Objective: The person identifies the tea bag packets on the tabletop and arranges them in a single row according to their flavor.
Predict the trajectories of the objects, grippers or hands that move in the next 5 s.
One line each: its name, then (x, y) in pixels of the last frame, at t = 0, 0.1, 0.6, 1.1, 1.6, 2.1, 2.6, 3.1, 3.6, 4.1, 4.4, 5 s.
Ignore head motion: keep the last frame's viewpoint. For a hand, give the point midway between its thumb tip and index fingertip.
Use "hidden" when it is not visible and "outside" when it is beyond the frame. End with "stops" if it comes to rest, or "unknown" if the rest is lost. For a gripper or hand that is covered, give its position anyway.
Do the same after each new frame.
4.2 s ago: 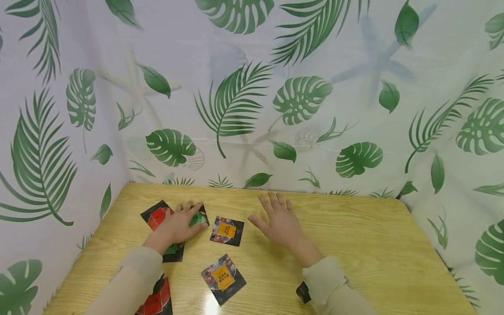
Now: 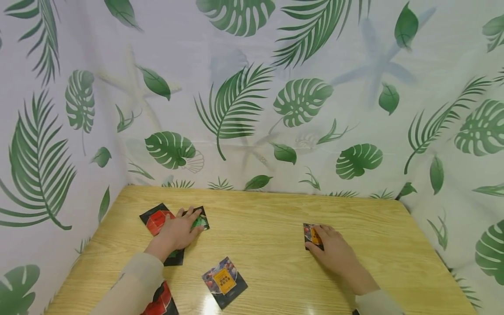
black tea packet with orange label: (318, 237) (323, 238) (341, 237) stops
black tea packet with orange label: (224, 283) (224, 283) (224, 283) (224, 283) (224, 283) (224, 283) (224, 283) (224, 283) (225, 283) (228, 281) (231, 278) (240, 266)
right hand: (312, 227) (317, 228) (332, 228) stops

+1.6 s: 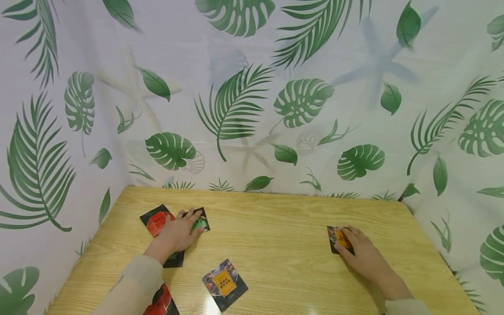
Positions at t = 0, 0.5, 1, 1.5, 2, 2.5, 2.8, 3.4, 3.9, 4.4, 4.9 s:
black tea packet with orange label: (225, 285) (225, 285) (225, 285) (225, 285) (225, 285) (228, 283) (232, 280) (241, 268) (241, 266) (245, 258) (252, 254)

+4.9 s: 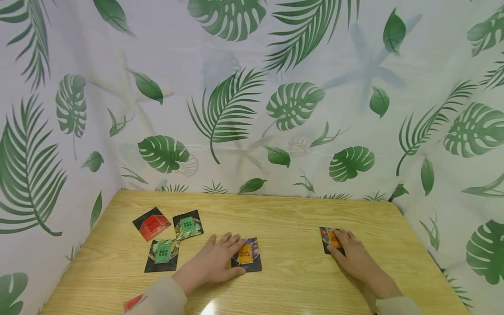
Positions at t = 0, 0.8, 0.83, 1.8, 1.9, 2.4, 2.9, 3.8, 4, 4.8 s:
black tea packet with orange label: (247, 256) (259, 249) (259, 249) hidden hidden hidden (277, 245) hidden hidden hidden

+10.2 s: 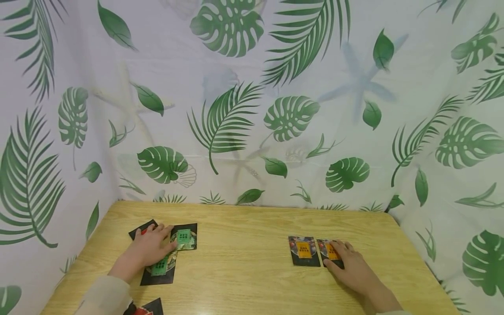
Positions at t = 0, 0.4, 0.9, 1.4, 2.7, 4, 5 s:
black tea packet with green label: (184, 236) (184, 236) (185, 237) (185, 237) (183, 238) (184, 241) (201, 245)
left hand: (191, 228) (194, 230) (204, 228) (215, 230) (193, 229) (205, 233) (220, 236)

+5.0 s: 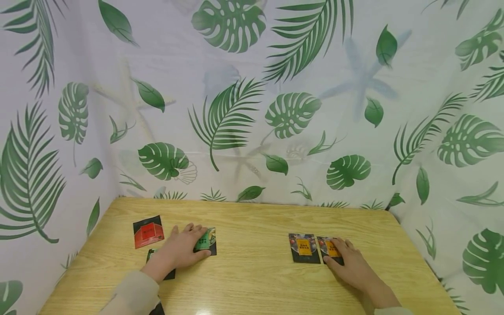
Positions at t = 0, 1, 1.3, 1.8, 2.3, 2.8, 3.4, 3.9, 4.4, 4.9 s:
black tea packet with green label: (202, 242) (215, 243) (219, 243) (222, 245) (226, 243) (231, 245) (235, 245) (238, 245) (242, 247) (250, 248)

